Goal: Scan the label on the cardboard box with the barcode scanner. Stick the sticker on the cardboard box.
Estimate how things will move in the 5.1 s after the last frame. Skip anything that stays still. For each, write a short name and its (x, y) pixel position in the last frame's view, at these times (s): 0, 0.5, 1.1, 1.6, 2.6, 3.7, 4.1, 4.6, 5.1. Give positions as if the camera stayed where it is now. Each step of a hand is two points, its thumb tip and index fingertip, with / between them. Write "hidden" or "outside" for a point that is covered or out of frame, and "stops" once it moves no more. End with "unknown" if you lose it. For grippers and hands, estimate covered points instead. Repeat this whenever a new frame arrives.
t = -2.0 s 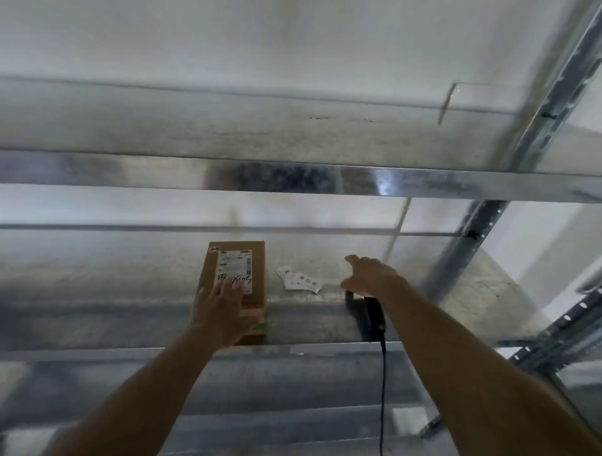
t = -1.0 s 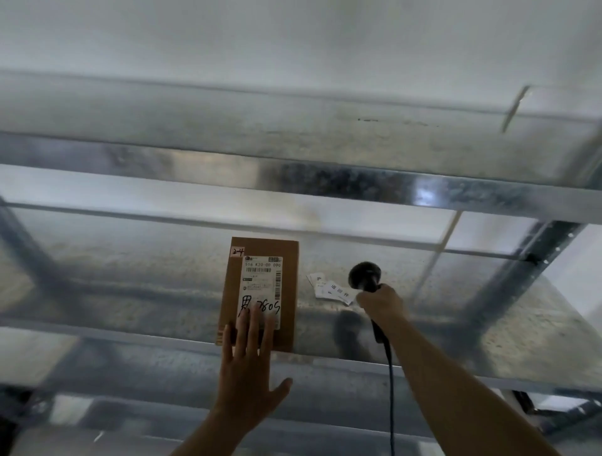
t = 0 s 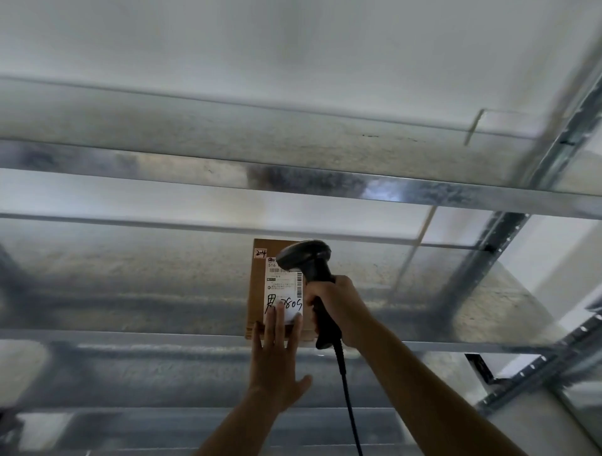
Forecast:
cardboard box: (280, 289) (281, 285) (281, 286) (282, 286) (281, 285) (284, 284) (285, 284) (288, 282) (290, 279)
black barcode scanner: (317, 282) (323, 272) (329, 272) (333, 273) (412, 304) (414, 315) (425, 288) (404, 289) (410, 287)
left hand: (316, 373)/(299, 313) (317, 364)/(300, 306) (317, 365)/(300, 305) (317, 364)/(300, 304) (317, 330)/(299, 283) (315, 328)/(297, 288) (314, 328)/(297, 288) (315, 324)/(299, 285) (316, 322)/(301, 282)
right hand: (304, 302)/(305, 299) (314, 288)/(312, 285) (320, 289)/(318, 285) (323, 289)/(319, 284) (399, 308)/(408, 307) (407, 318)/(414, 322) (414, 283)/(423, 292) (394, 285)/(406, 289) (377, 271)/(379, 250)

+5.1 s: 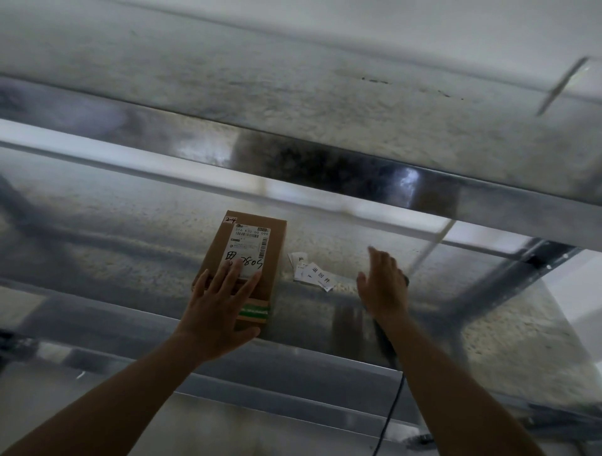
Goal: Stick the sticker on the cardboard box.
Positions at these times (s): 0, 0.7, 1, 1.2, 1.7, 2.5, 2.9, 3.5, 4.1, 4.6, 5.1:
white sticker with printed characters: (320, 277) (318, 277) (324, 278) (329, 281) (304, 255) (240, 263) (240, 263) (245, 271) (246, 272) (245, 271) (252, 266)
left hand: (260, 328)/(256, 273) (261, 332)/(257, 269) (259, 334)/(255, 272) (260, 334)/(256, 272) (261, 327)/(255, 274) (227, 269)/(228, 271) (226, 269)/(227, 274) (240, 270)/(240, 276) (246, 272)/(246, 278) (243, 264)/(246, 271) (240, 268)/(242, 279)
right hand: (364, 273)/(373, 247) (324, 290)/(329, 282) (328, 289)/(336, 279) (334, 291)/(340, 284) (304, 250)/(302, 252) (250, 255)/(249, 251) (247, 259)/(252, 254) (237, 274)/(241, 267) (242, 272)/(245, 265) (237, 271)/(242, 265) (262, 264)/(263, 265)

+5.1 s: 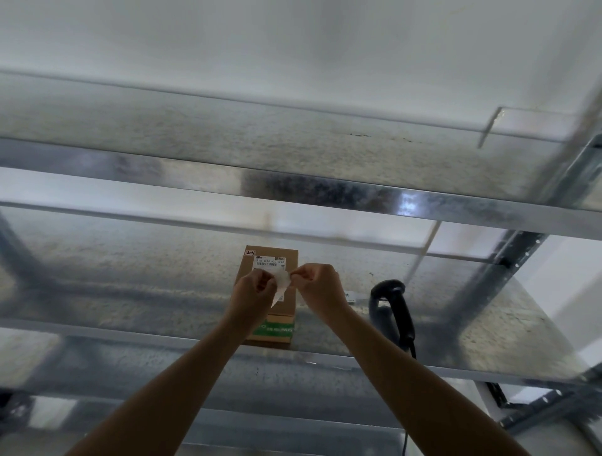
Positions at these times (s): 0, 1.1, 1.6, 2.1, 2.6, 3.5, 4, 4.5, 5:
white sticker with printed characters: (282, 278) (357, 275) (319, 271) (277, 267) (261, 268) (278, 239) (263, 241) (262, 244) (261, 247)
white sticker backing paper: (277, 294) (333, 335) (340, 330) stops
left hand: (273, 281)/(277, 288) (332, 327)/(331, 333) (329, 297)/(331, 293) (282, 273)/(287, 283) (245, 275)/(246, 274) (273, 362)/(265, 303) (270, 386)/(263, 319) (271, 392)/(263, 322) (270, 394)/(263, 322)
right hand: (291, 276)/(290, 277) (376, 273)/(372, 274) (361, 255)/(363, 265) (274, 268)/(291, 284) (284, 273)/(285, 272) (288, 239)/(289, 245) (271, 241)/(273, 246) (272, 246)/(270, 251) (273, 246)/(271, 253)

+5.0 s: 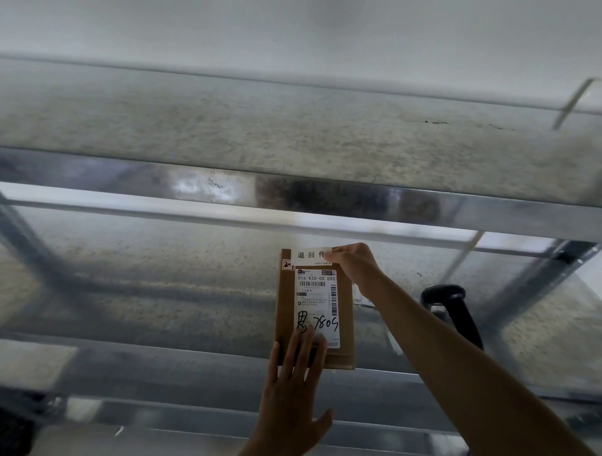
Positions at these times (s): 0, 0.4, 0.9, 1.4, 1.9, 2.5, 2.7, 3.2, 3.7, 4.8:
left hand: (337, 426)/(319, 342) (338, 424)/(319, 342) (337, 422)/(319, 341) (338, 422)/(320, 341) (339, 421)/(320, 350) (343, 427)/(318, 351) (342, 430)/(321, 349) (342, 433)/(322, 347) (315, 415)/(319, 343) (327, 381)/(288, 292)
right hand: (325, 255)/(323, 263) (325, 255)/(327, 264) (318, 253)/(328, 269) (327, 254)/(348, 259) (279, 294)/(281, 264) (285, 297)/(289, 265) (299, 299)/(297, 267) (342, 295)/(351, 271) (309, 379)/(345, 299) (312, 380)/(346, 297)

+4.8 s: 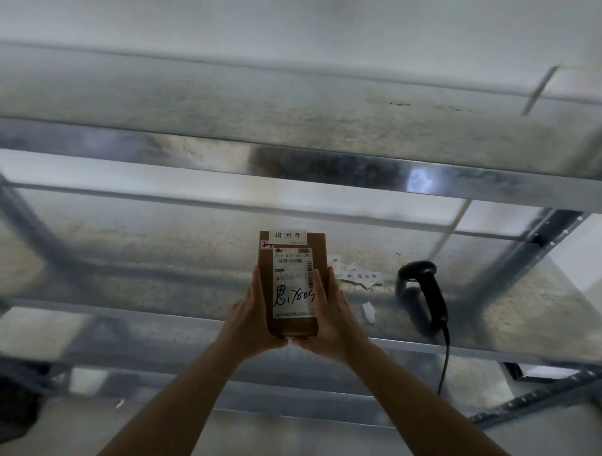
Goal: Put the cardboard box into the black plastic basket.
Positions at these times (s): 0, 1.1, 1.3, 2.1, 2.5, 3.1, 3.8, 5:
cardboard box: (293, 284) outside outside outside outside outside outside outside
white sticker with printed characters: (288, 236) outside outside outside outside outside outside outside
left hand: (298, 336)/(265, 259) outside outside outside outside outside outside outside
right hand: (285, 336)/(317, 264) outside outside outside outside outside outside outside

